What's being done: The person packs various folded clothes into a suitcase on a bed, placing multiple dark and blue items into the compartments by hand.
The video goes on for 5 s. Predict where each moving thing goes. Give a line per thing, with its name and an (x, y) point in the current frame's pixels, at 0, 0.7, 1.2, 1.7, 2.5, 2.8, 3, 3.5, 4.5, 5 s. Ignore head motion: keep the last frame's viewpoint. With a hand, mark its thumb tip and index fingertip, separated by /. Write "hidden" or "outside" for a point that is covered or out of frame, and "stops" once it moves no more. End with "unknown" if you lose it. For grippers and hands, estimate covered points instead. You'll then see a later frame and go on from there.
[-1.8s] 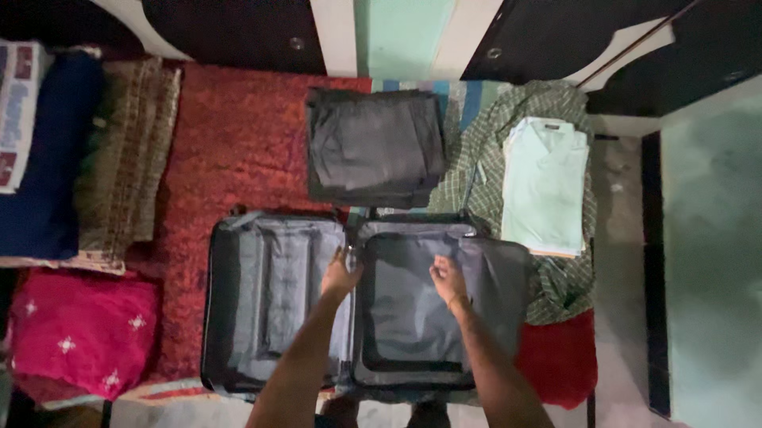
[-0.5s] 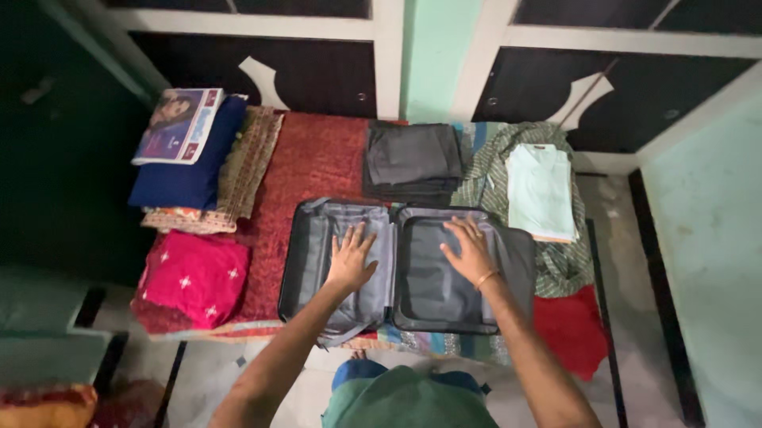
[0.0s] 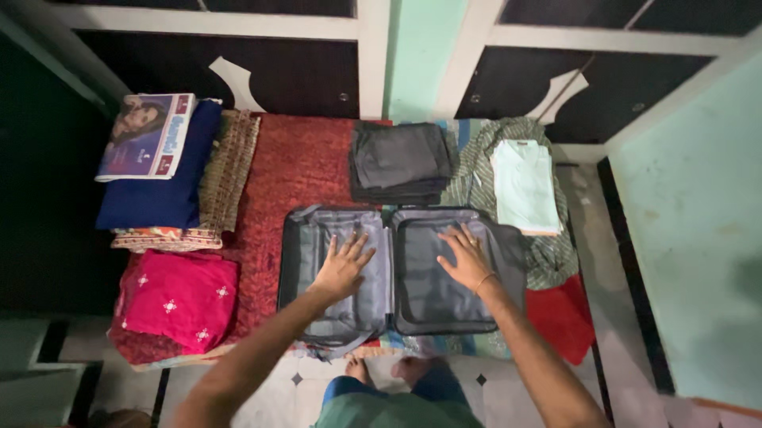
folded grey trousers: (401, 155) (401, 155) (401, 155) (401, 155) (393, 152) (386, 141) (380, 138) (414, 198) (404, 197) (408, 203)
left hand: (361, 282)/(373, 249) (377, 218)/(380, 191) (380, 210)/(385, 189) (383, 201)/(383, 200) (370, 165)/(374, 162) (345, 162)/(349, 142) (355, 155)/(365, 133) (367, 192)/(382, 173) (363, 197)/(377, 176) (365, 199)/(377, 179)
right hand: (440, 260)/(441, 235) (429, 214)/(427, 188) (417, 207)/(410, 181) (410, 186)/(409, 154) (421, 171)/(414, 172) (418, 157)/(411, 148) (430, 161)/(422, 147) (480, 231)/(463, 226) (517, 166)/(479, 176) (500, 182)/(473, 187)

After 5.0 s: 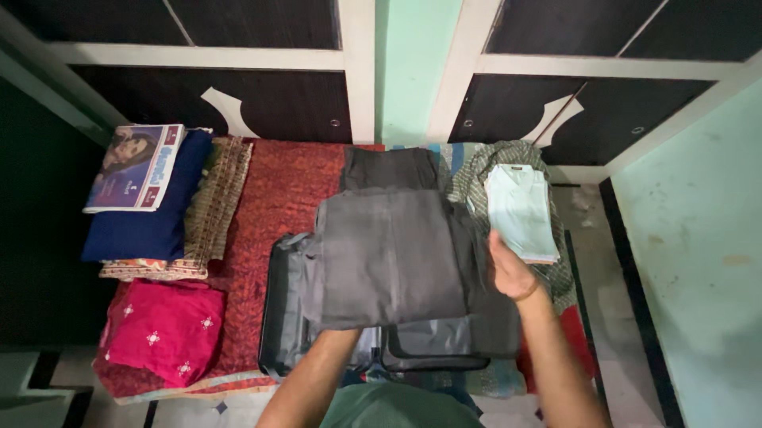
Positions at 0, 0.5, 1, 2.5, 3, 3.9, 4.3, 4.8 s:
folded grey trousers: (393, 257) (393, 255) (387, 256) (415, 250) (402, 257) (385, 231) (341, 240) (330, 273)
left hand: (347, 252)/(362, 228) (341, 253)/(356, 228) (321, 246)/(334, 216) (394, 231)/(378, 196) (357, 248)/(375, 245) (329, 233)/(344, 220) (275, 259)/(285, 244) (301, 275)/(291, 262)
right hand: (492, 236)/(465, 238) (454, 245)/(450, 224) (464, 241)/(455, 229) (442, 245)/(432, 241) (428, 235)/(417, 243) (457, 224)/(409, 226) (382, 236)/(388, 215) (357, 267)/(370, 250)

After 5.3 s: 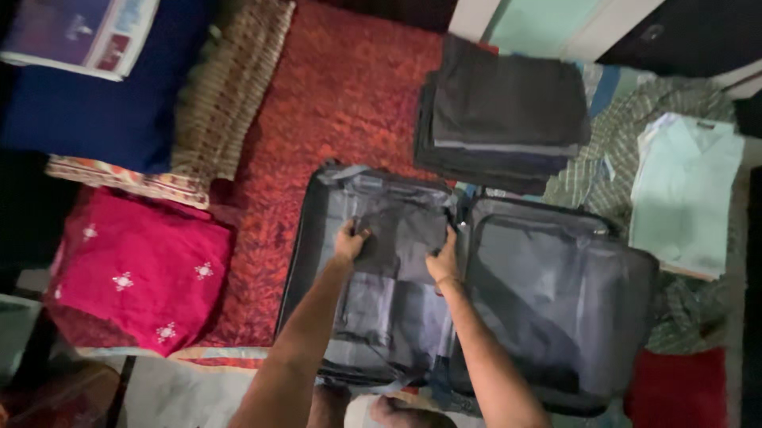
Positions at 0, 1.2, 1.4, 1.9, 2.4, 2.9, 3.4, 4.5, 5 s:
folded dark charcoal trousers: (510, 100) (510, 100) (510, 100) (510, 100) (510, 100) (510, 100) (535, 96) (755, 262) outside
left hand: (374, 223)/(368, 218) (391, 251)/(385, 213) (393, 290)/(390, 249) (454, 287)/(439, 257) (475, 152)/(480, 156) (467, 143)/(466, 150) (490, 123)/(493, 118) (705, 288)/(744, 182) outside
right hand: (431, 250)/(448, 222) (406, 256)/(422, 222) (423, 288)/(437, 250) (520, 267)/(527, 247) (584, 157)/(567, 157) (563, 140)/(552, 146) (587, 136)/(569, 134) outside unknown

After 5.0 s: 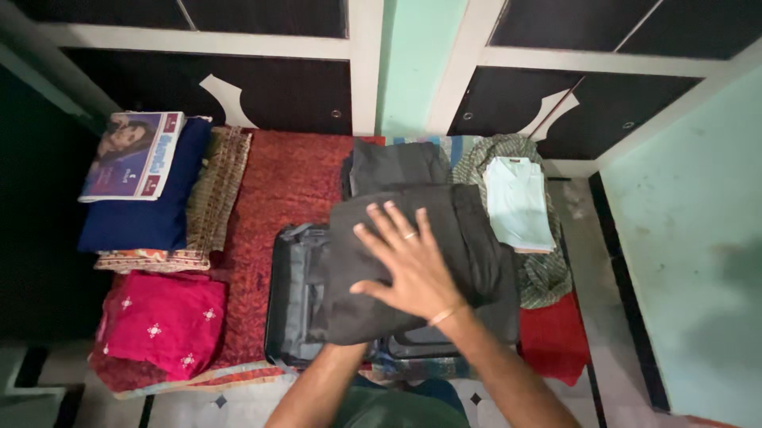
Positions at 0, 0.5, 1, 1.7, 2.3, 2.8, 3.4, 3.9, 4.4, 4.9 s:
folded dark charcoal trousers: (407, 262) (399, 266) (398, 261) (397, 248) (404, 241) (409, 245) (411, 243) (413, 239) (406, 230) (427, 219)
left hand: (357, 265)/(382, 242) (351, 266)/(375, 242) (352, 263)/(377, 240) (340, 259)/(367, 234) (317, 259)/(344, 230) (336, 247)/(364, 220) (327, 236)/(355, 208) (324, 224)/(352, 195) (318, 211)/(345, 184) (448, 202)/(422, 158)
right hand: (346, 292)/(353, 225) (397, 291)/(401, 219) (481, 237)/(474, 224) (430, 233)/(476, 168) (358, 271)/(385, 197) (544, 254)/(522, 222) (488, 216)/(454, 202) (496, 226)/(459, 207) (514, 210)/(471, 176) (499, 202)/(446, 167)

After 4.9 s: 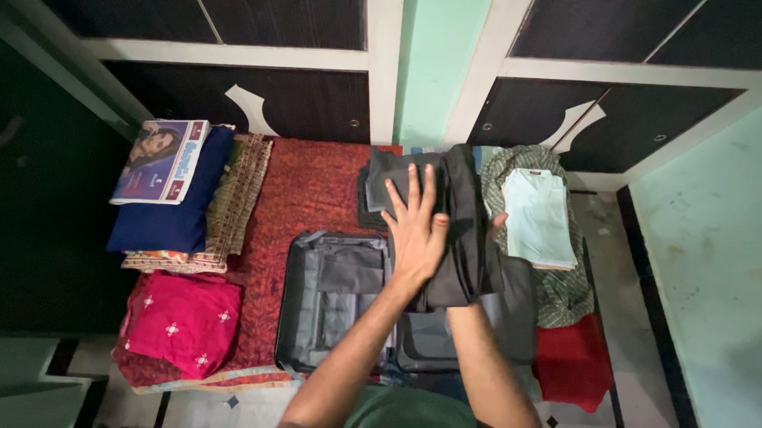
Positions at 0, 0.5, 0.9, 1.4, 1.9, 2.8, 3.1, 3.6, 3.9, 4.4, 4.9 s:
folded dark charcoal trousers: (435, 228) (434, 229) (433, 236) (424, 234) (407, 245) (408, 254) (398, 251) (363, 214) (341, 222) (339, 253) (345, 268)
left hand: (454, 211)/(429, 168) (489, 225)/(450, 177) (362, 216)/(382, 203) (385, 226)/(407, 227) (381, 225)/(395, 228) (314, 225)/(366, 225) (379, 266)/(365, 219) (332, 216)/(329, 192) (291, 221)/(290, 204) (303, 246)/(303, 239) (320, 261)/(315, 251)
right hand: (508, 213)/(456, 177) (488, 223)/(452, 172) (488, 224)/(444, 188) (490, 205)/(435, 198) (448, 226)/(433, 226) (413, 224)/(395, 211) (407, 238)/(381, 219) (433, 195)/(403, 201) (400, 211)/(383, 208) (368, 248)/(373, 240) (370, 267)/(372, 254)

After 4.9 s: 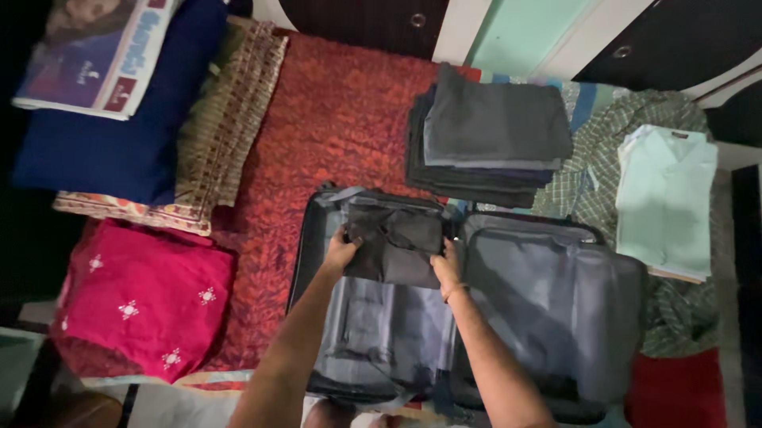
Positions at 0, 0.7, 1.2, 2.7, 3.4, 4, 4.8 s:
folded dark charcoal trousers: (394, 246) (399, 243) (380, 252) stops
folded slate grey trousers: (498, 120) (498, 120) (498, 120) (535, 135) (633, 158) (582, 184) (614, 200)
left hand: (364, 235)/(356, 219) (379, 240)/(354, 219) (453, 185)/(449, 183) (474, 142)/(482, 119) (552, 132)/(580, 91) (564, 168)/(596, 128) (554, 184)/(590, 142)
right hand: (432, 252)/(436, 233) (475, 260)/(482, 243) (555, 204)/(552, 196) (609, 155)/(595, 142) outside outside outside

